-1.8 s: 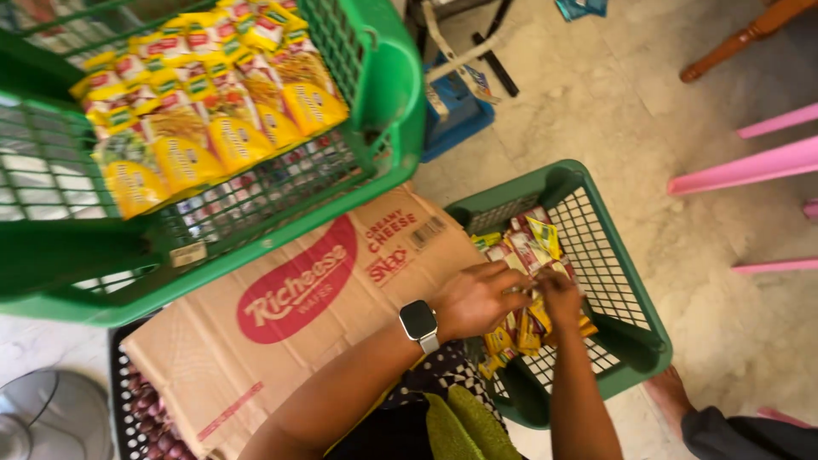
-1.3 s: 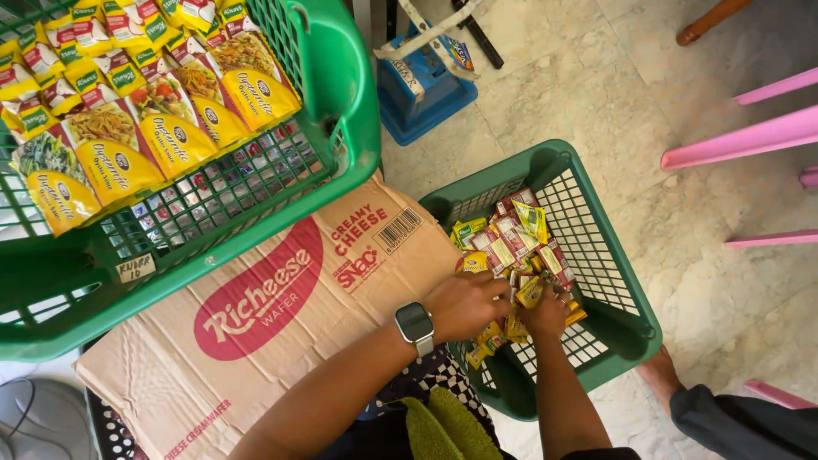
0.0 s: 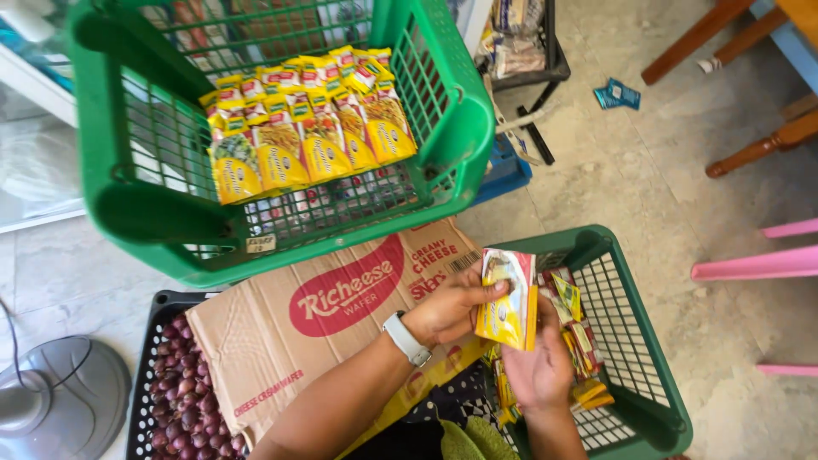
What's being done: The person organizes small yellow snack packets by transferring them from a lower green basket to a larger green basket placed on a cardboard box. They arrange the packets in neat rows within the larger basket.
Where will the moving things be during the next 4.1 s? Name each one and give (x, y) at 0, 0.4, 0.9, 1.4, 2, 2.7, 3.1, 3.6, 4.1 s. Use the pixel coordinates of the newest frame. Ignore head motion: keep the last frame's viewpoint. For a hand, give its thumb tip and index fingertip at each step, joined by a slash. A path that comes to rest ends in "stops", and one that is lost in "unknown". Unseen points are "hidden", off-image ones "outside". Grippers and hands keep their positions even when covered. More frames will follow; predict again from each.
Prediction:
yellow three-sachet strip: (507, 299) (456, 302) (371, 183) (358, 136) (357, 144) (350, 149) (357, 140) stops
left hand: (505, 286)/(515, 268) (441, 291)/(454, 261) (316, 180)/(303, 149) (307, 137)/(308, 123) (344, 174)/(335, 126) (347, 193)/(340, 157) (171, 231)/(83, 193) (138, 241)/(89, 218) (517, 344)/(539, 337)
right hand: (555, 328)/(535, 291) (501, 308)/(496, 270) (430, 188)/(445, 161) (407, 120)/(388, 112) (383, 184)/(352, 134) (386, 183)/(353, 153) (458, 145)/(491, 106) (474, 148)/(500, 114) (571, 322)/(565, 320)

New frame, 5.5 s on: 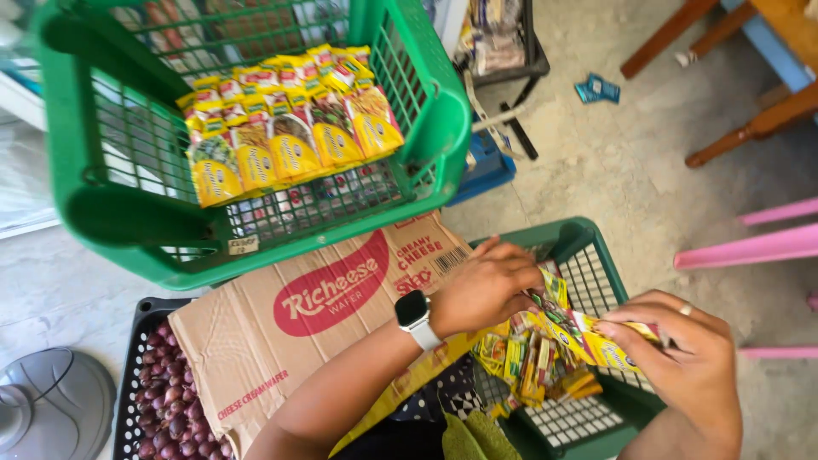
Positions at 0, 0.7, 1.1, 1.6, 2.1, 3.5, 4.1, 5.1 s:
yellow three-sachet strip: (588, 332) (374, 217) (268, 154) (264, 160) (259, 165) (263, 159) (246, 164) (246, 164)
left hand: (525, 312)/(531, 292) (293, 234)/(282, 189) (179, 110)/(186, 98) (212, 126)/(217, 129) (227, 179)/(236, 143) (301, 207)/(295, 159) (362, 190)/(358, 154) (512, 366)/(515, 367)
right hand: (607, 328)/(610, 314) (437, 217)/(433, 198) (306, 162)/(298, 133) (296, 176)/(297, 148) (290, 198)/(270, 180) (314, 218)/(305, 155) (521, 241)/(516, 203) (525, 362)/(554, 355)

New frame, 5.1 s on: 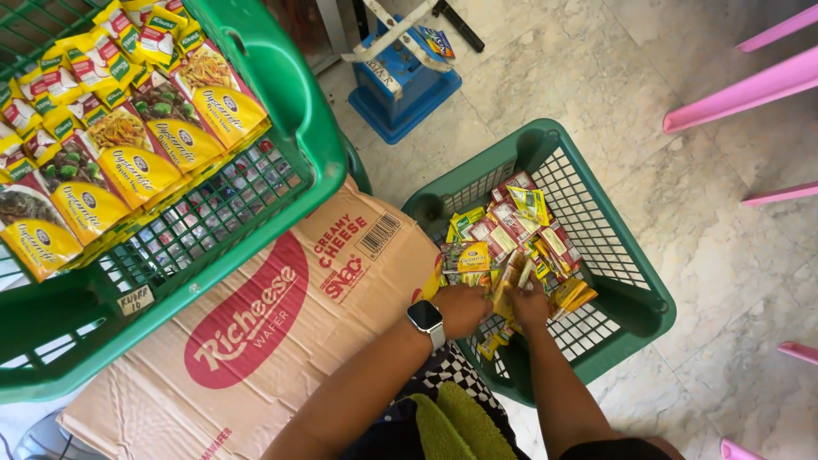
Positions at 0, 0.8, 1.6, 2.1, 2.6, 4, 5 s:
yellow three-sachet strip: (514, 281) (538, 275) (178, 272) (159, 142) (176, 143) (167, 136) (167, 136)
left hand: (479, 319)/(483, 318) (493, 247)/(462, 196) (131, 325)/(53, 267) (131, 179)/(84, 136) (152, 190)/(115, 146) (265, 302)/(251, 292) (463, 255)/(463, 253)
right hand: (504, 293)/(534, 276) (593, 286)/(585, 264) (268, 246)/(240, 208) (206, 112)/(181, 99) (209, 189)/(171, 138) (426, 231)/(418, 187) (515, 234)/(517, 226)

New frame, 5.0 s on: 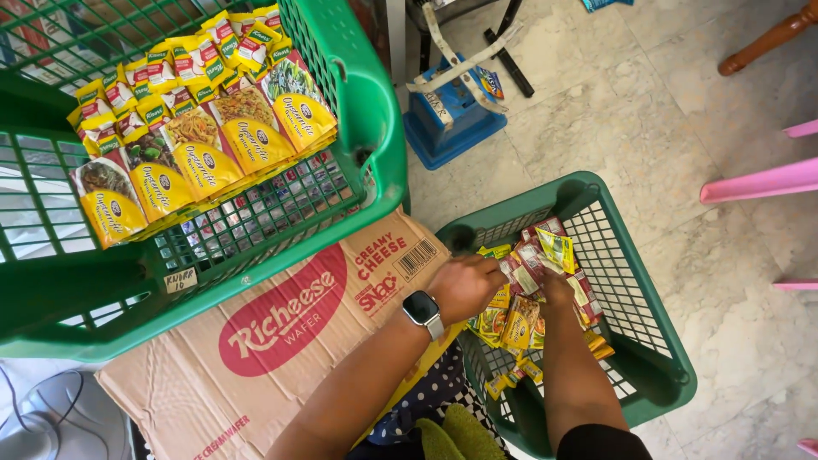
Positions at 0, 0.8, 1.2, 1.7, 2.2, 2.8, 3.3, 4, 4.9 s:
yellow three-sachet strip: (527, 268) (517, 260) (537, 260) (514, 281) (284, 200) (186, 173) (180, 184) (164, 193) (149, 189)
left hand: (494, 286)/(494, 284) (485, 289)/(488, 284) (491, 292)/(520, 263) (471, 320)/(474, 306) (79, 265)/(73, 222) (80, 151)/(87, 146) (158, 204)/(154, 169) (210, 230)/(159, 160) (246, 219)/(201, 143)
right hand: (540, 273)/(542, 266) (525, 266)/(555, 265) (565, 274)/(573, 266) (557, 300)/(574, 300) (358, 244)/(353, 207) (204, 189)/(193, 151) (205, 227)/(173, 166) (209, 234)/(161, 161) (244, 216)/(244, 114)

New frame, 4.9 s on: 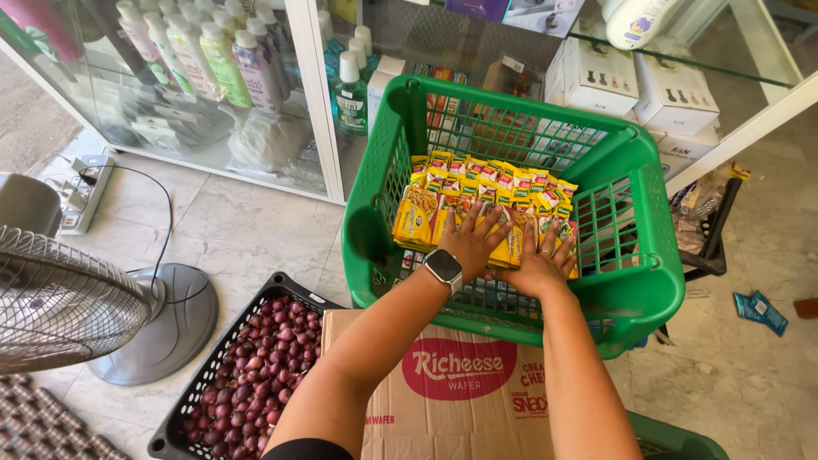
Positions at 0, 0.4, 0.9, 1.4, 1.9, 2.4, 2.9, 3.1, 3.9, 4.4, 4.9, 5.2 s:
yellow two-sachet strip: hidden hidden hidden hidden outside outside outside (663, 356) (538, 242) (533, 241) (532, 241) (540, 236)
left hand: (491, 278)/(511, 220) (491, 285)/(512, 225) (620, 404)/(661, 400) outside outside outside/(658, 458) outside/(718, 446) (637, 359)/(651, 289) (518, 243)/(521, 216) (510, 253)/(513, 226) (510, 249)/(512, 219) (515, 252)/(513, 217)
right hand: (485, 275)/(532, 218) (493, 274)/(537, 218) (740, 436)/(796, 442) outside outside outside outside (682, 382)/(748, 366) (559, 258)/(569, 228) (510, 262)/(525, 228) stops

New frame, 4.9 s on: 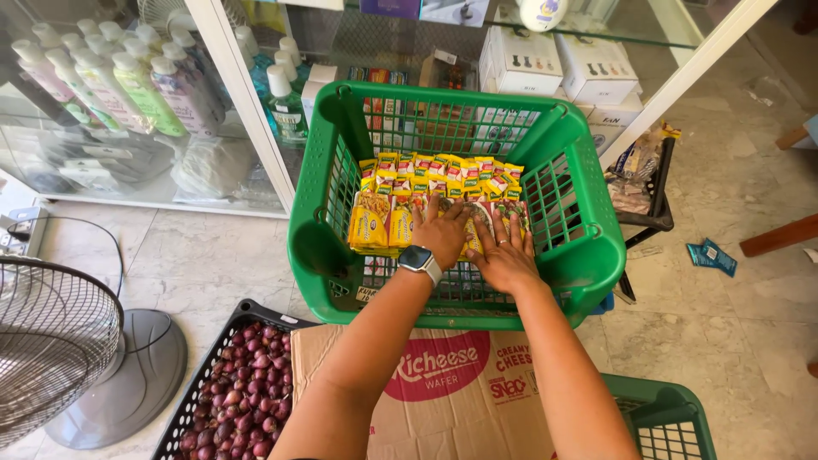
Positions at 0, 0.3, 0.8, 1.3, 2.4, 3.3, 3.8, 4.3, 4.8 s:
yellow three-sachet strip: hidden hidden hidden hidden (590, 428) (695, 420) (675, 423) (505, 249) (419, 213)
left hand: (469, 238)/(466, 209) (473, 241)/(467, 207) (463, 226)/(458, 198) (465, 225)/(457, 195) (586, 391)/(592, 391) (632, 364)/(631, 349) (620, 390)/(635, 354) (465, 239)/(442, 161) (386, 184)/(387, 176)
right hand: (468, 251)/(478, 216) (469, 252)/(478, 217) (466, 255)/(480, 216) (476, 256)/(489, 215) (606, 419)/(599, 415) (723, 446)/(730, 437) outside/(749, 438) (554, 284)/(568, 260) (456, 228)/(464, 206)

